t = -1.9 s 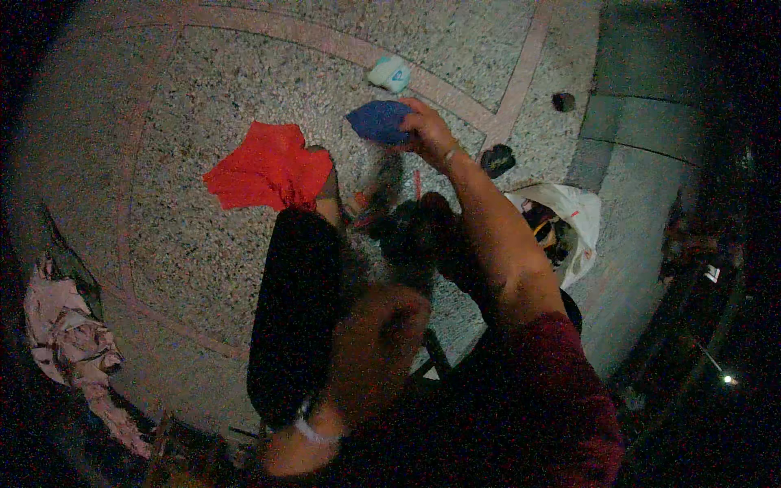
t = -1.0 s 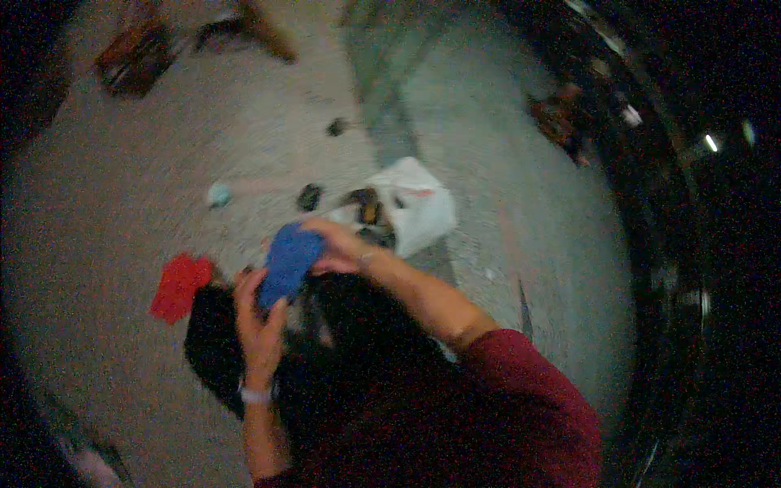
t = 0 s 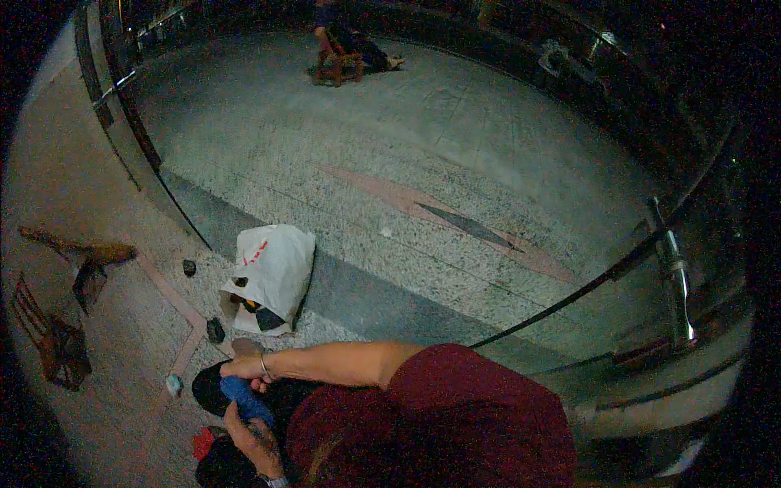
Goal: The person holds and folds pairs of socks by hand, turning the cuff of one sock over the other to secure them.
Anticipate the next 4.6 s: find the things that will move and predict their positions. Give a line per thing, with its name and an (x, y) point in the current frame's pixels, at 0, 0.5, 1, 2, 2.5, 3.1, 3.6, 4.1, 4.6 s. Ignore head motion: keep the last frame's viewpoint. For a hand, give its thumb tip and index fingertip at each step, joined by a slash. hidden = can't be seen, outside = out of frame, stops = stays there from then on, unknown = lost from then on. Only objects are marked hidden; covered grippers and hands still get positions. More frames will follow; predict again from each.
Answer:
blue sock: (246, 400) (223, 415) (222, 409) (226, 412) (241, 421) (263, 436) (267, 454) (253, 453) (213, 446)
left hand: (242, 426)/(222, 418) (220, 423)/(214, 421) (222, 418)/(218, 414) (227, 417)/(206, 409) (228, 432)/(221, 420) (228, 426)/(229, 430) (232, 434)/(241, 427) (211, 437)/(222, 435) (197, 460)/(197, 449)
right hand: (203, 382)/(222, 395) (229, 427)/(212, 404) (234, 414)/(229, 405) (218, 395)/(221, 398) (211, 399)/(219, 399) (224, 424)/(252, 420) (213, 427)/(229, 422) (203, 420)/(204, 410) (233, 432)/(210, 421)

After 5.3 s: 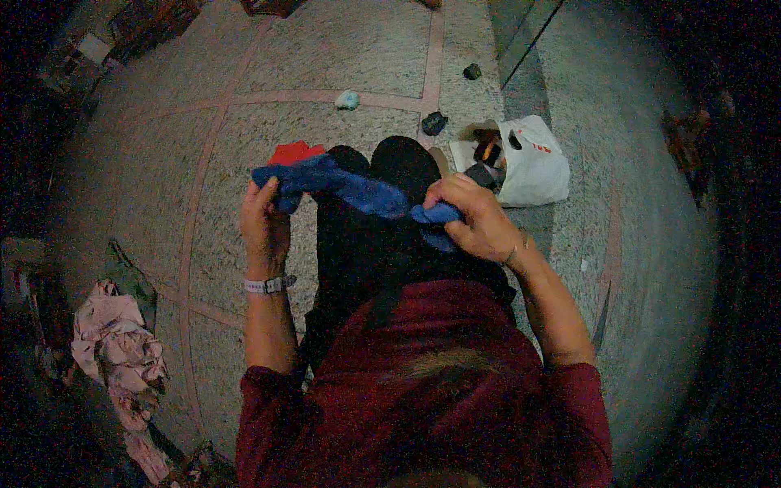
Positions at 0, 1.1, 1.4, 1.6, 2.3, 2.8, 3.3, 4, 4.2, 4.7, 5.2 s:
blue sock: (332, 183) (365, 178) (375, 178) (377, 192) (400, 196) (376, 185) (373, 190) (400, 176) (391, 155) (386, 201) (376, 207)
blue sock: (437, 220) (420, 256) stops
left hand: (270, 178)/(276, 169) (281, 195)/(276, 200) (287, 193)/(286, 207) (283, 194)/(284, 211) (395, 186)/(390, 174) (358, 172)/(355, 174) (344, 171)/(343, 174) (371, 210)/(364, 202) (337, 206)/(332, 194) (327, 247)/(328, 236) (350, 229)/(349, 219)
right hand: (451, 226)/(428, 207) (445, 131)/(440, 135) (465, 137)/(454, 144) (463, 146)/(456, 152) (425, 175)/(418, 169) (399, 181)/(401, 184) (415, 170)/(410, 176) (438, 120)/(433, 111) (447, 130)/(439, 118) (469, 181)/(462, 184) (414, 208)/(416, 202)

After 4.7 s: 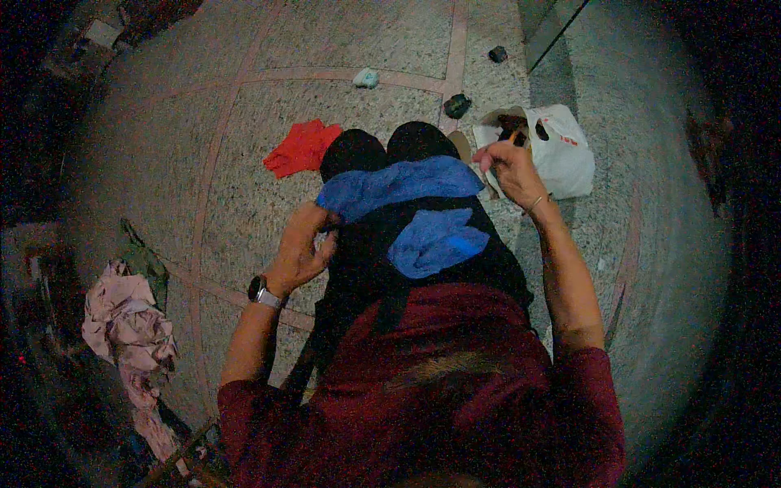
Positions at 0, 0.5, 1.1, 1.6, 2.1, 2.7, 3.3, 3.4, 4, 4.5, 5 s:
blue sock: (398, 183) (387, 189) (372, 195) (364, 191) (365, 183) (362, 179) (376, 174) (380, 172) (396, 173) (410, 198) (431, 194)
left hand: (330, 231)/(332, 219) (356, 213)/(356, 201) (355, 221)/(353, 208) (354, 222)/(352, 208) (358, 223)/(359, 213) (364, 219)/(360, 210) (365, 211)/(354, 176) (366, 213)/(354, 175) (345, 216)/(342, 196) (329, 209)/(325, 199) (407, 236)/(410, 206)
right hand: (492, 166)/(483, 169) (429, 193)/(431, 186) (371, 176)/(378, 171) (364, 171)/(375, 173) (370, 154)/(381, 161) (372, 145)/(383, 151) (393, 129)/(403, 122) (411, 128)/(418, 115) (461, 164)/(458, 153) (463, 167)/(464, 166) (478, 153)/(474, 152)

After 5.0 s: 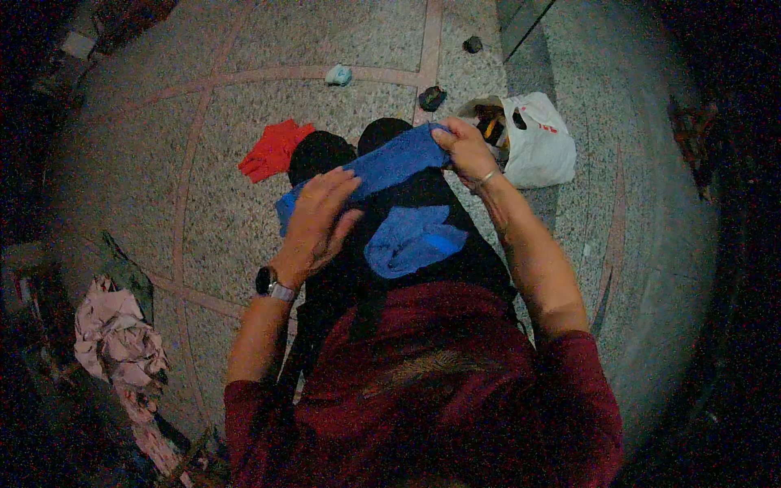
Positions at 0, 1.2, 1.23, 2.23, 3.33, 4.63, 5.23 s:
blue sock: (376, 170) (354, 167) stops
blue sock: (412, 242) (410, 249) (409, 248) (383, 199) (401, 182) (389, 185) (393, 179)
left hand: (350, 211)/(350, 180) (408, 227)/(407, 196) (410, 230)/(408, 199) (310, 163)/(314, 165) (376, 171)/(387, 151) (338, 151)/(354, 143) (358, 176)/(370, 156)
right hand: (434, 132)/(431, 131) (441, 242)/(450, 233) (442, 242)/(449, 230) (501, 191)/(498, 183) (420, 200)/(421, 182) (419, 168)/(414, 157) (423, 122)/(407, 120)

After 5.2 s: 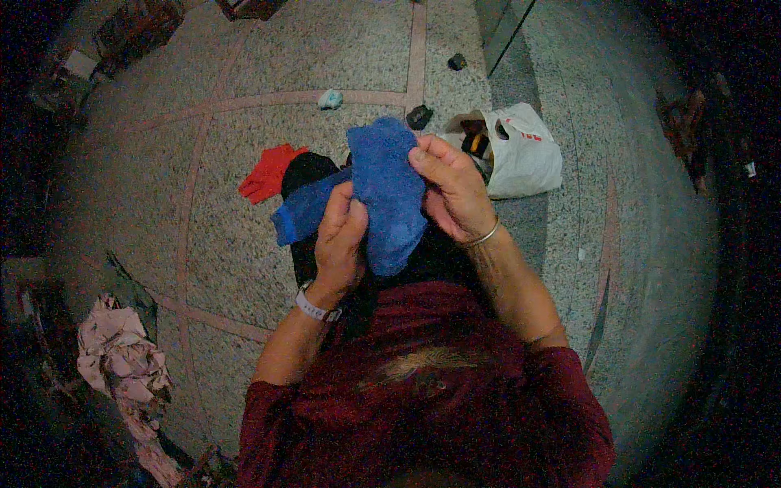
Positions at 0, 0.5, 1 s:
blue sock: (388, 198) (369, 186) (387, 198)
left hand: (359, 201)/(369, 182) (341, 166)/(348, 145) (362, 187)/(370, 169)
right hand: (417, 152)/(401, 149) (400, 180)/(395, 169) (404, 152)/(392, 145)

